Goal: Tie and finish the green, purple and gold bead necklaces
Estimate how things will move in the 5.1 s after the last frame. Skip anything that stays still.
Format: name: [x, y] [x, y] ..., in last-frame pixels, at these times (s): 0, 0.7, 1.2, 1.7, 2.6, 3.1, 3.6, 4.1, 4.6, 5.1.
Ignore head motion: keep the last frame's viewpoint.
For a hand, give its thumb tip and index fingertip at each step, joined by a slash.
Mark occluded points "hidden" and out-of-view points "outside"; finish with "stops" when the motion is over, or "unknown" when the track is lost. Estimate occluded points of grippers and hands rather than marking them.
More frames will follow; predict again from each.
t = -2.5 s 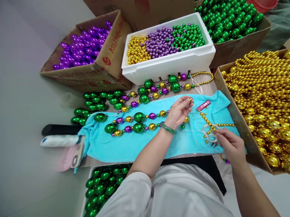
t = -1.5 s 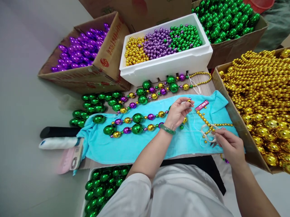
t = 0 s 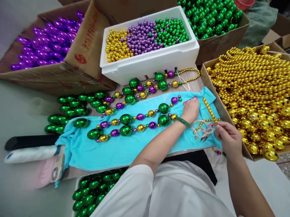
green, purple and gold bead necklace: [127, 124] [123, 126] [122, 127] [122, 127] [117, 131] [115, 132] [114, 133] [104, 140] [101, 142] [132, 131]
left hand: [196, 106]/[200, 105] [173, 100]/[172, 97] [174, 103]/[173, 99] [175, 104]/[173, 100] [184, 101]/[185, 101] [182, 94]/[184, 91] [188, 109]/[190, 109] [167, 111]/[168, 113] [146, 117]/[150, 118] [64, 137]/[76, 137]
right hand: [217, 126]/[215, 125] [203, 132]/[201, 131] [202, 132]/[200, 131] [202, 132]/[200, 132] [187, 108]/[186, 104] [180, 101]/[182, 105] [193, 82]/[193, 87] [247, 52]/[237, 54] [199, 102]/[201, 104] [190, 123]/[190, 125]

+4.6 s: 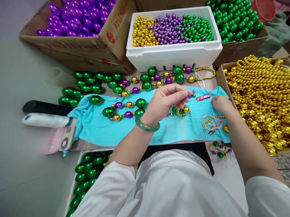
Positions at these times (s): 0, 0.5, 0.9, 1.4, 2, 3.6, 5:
green, purple and gold bead necklace: [140, 108] [158, 108] [138, 108] [143, 108] [143, 107] [145, 110] [141, 110]
looped white string bundle: [210, 123] [210, 123] [210, 123] [210, 123] [210, 123] [210, 123] [214, 102]
left hand: [190, 91]/[188, 95] [143, 86]/[148, 90] [178, 81]/[182, 83] [239, 82]/[240, 84] [216, 101]/[215, 103] [148, 116]/[143, 120] [168, 119]/[168, 118]
right hand: [212, 98]/[214, 100] [202, 115]/[201, 117] [207, 118]/[207, 120] [212, 108]/[209, 109] [220, 90]/[219, 85] unknown

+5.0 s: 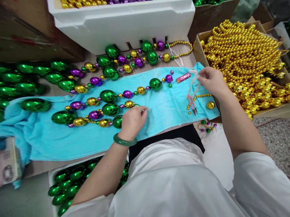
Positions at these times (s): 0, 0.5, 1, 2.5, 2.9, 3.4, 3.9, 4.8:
pink thread snips: [193, 105] [197, 106] [208, 98] [188, 102] [190, 98] [183, 101] [187, 101] [185, 102]
looped white string bundle: [194, 81] [181, 94] [198, 100] [184, 98] [187, 92] [180, 99] [188, 98] [181, 99]
left hand: [147, 111]/[147, 109] [176, 113]/[178, 111] [180, 114]/[180, 115] [173, 102]/[173, 103] [178, 107]/[178, 108] [172, 100]/[172, 99] [175, 102]/[176, 101] [178, 103]/[179, 106]
right hand: [199, 80]/[198, 77] [194, 105]/[195, 100] [205, 94]/[208, 86] [181, 108]/[183, 106] [181, 101]/[183, 103] [174, 107]/[179, 109] [178, 103]/[181, 107] [186, 104]/[181, 106]

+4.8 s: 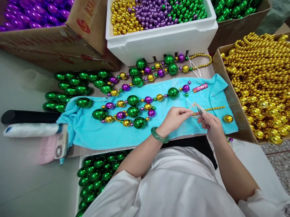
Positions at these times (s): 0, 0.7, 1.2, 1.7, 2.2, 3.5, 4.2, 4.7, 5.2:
pink thread snips: [203, 114] [225, 123] hidden hidden hidden hidden hidden hidden [201, 117]
looped white string bundle: [198, 108] [216, 117] [207, 123] [198, 129] stops
left hand: [194, 113]/[195, 115] [191, 112]/[190, 114] [183, 102]/[185, 101] [188, 107]/[187, 95] [190, 110]/[192, 105] [190, 105]/[189, 108] [191, 104]/[189, 108] [182, 99]/[181, 103] [174, 90]/[174, 93]
right hand: [202, 114]/[196, 115] [224, 126]/[217, 123] [203, 111]/[201, 109] [188, 107]/[187, 106] [190, 104]/[191, 105] [191, 105]/[191, 108] [192, 107]/[190, 109] [191, 109]/[188, 104] [203, 117]/[204, 117]

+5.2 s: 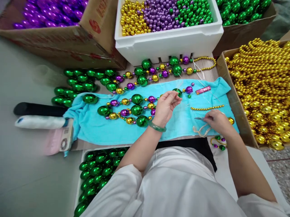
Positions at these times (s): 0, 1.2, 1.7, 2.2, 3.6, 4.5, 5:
green, purple and gold bead necklace: [137, 108] [130, 114] [127, 116] [137, 110] [128, 101] [130, 104] [127, 104]
short strand of small gold beads: [208, 108] [208, 108] [208, 108] [208, 108] [208, 108] [181, 114] [174, 115]
left hand: [179, 91]/[179, 94] [165, 117]/[167, 120] [100, 137]/[93, 135] [186, 117]/[188, 119] [152, 112]/[151, 109] [188, 109]/[184, 113] [196, 104]/[193, 108]

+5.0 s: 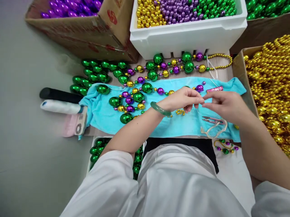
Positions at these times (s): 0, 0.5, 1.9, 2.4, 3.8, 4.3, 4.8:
green, purple and gold bead necklace: [136, 98] [139, 100] [156, 90] [146, 93] [144, 96] [136, 97] [138, 98]
short strand of small gold beads: [180, 112] hidden [245, 102] [202, 109] [204, 112] [188, 102] [201, 100]
left hand: [206, 103]/[202, 107] [198, 116]/[198, 117] [199, 98]/[196, 105] [209, 103]/[206, 107] [232, 100]/[226, 107] [204, 101]/[199, 106] [221, 100]/[215, 104]
right hand: [202, 105]/[201, 101] [176, 115]/[175, 110] [261, 104]/[247, 100] [235, 105]/[227, 103] [236, 98]/[232, 99] unknown

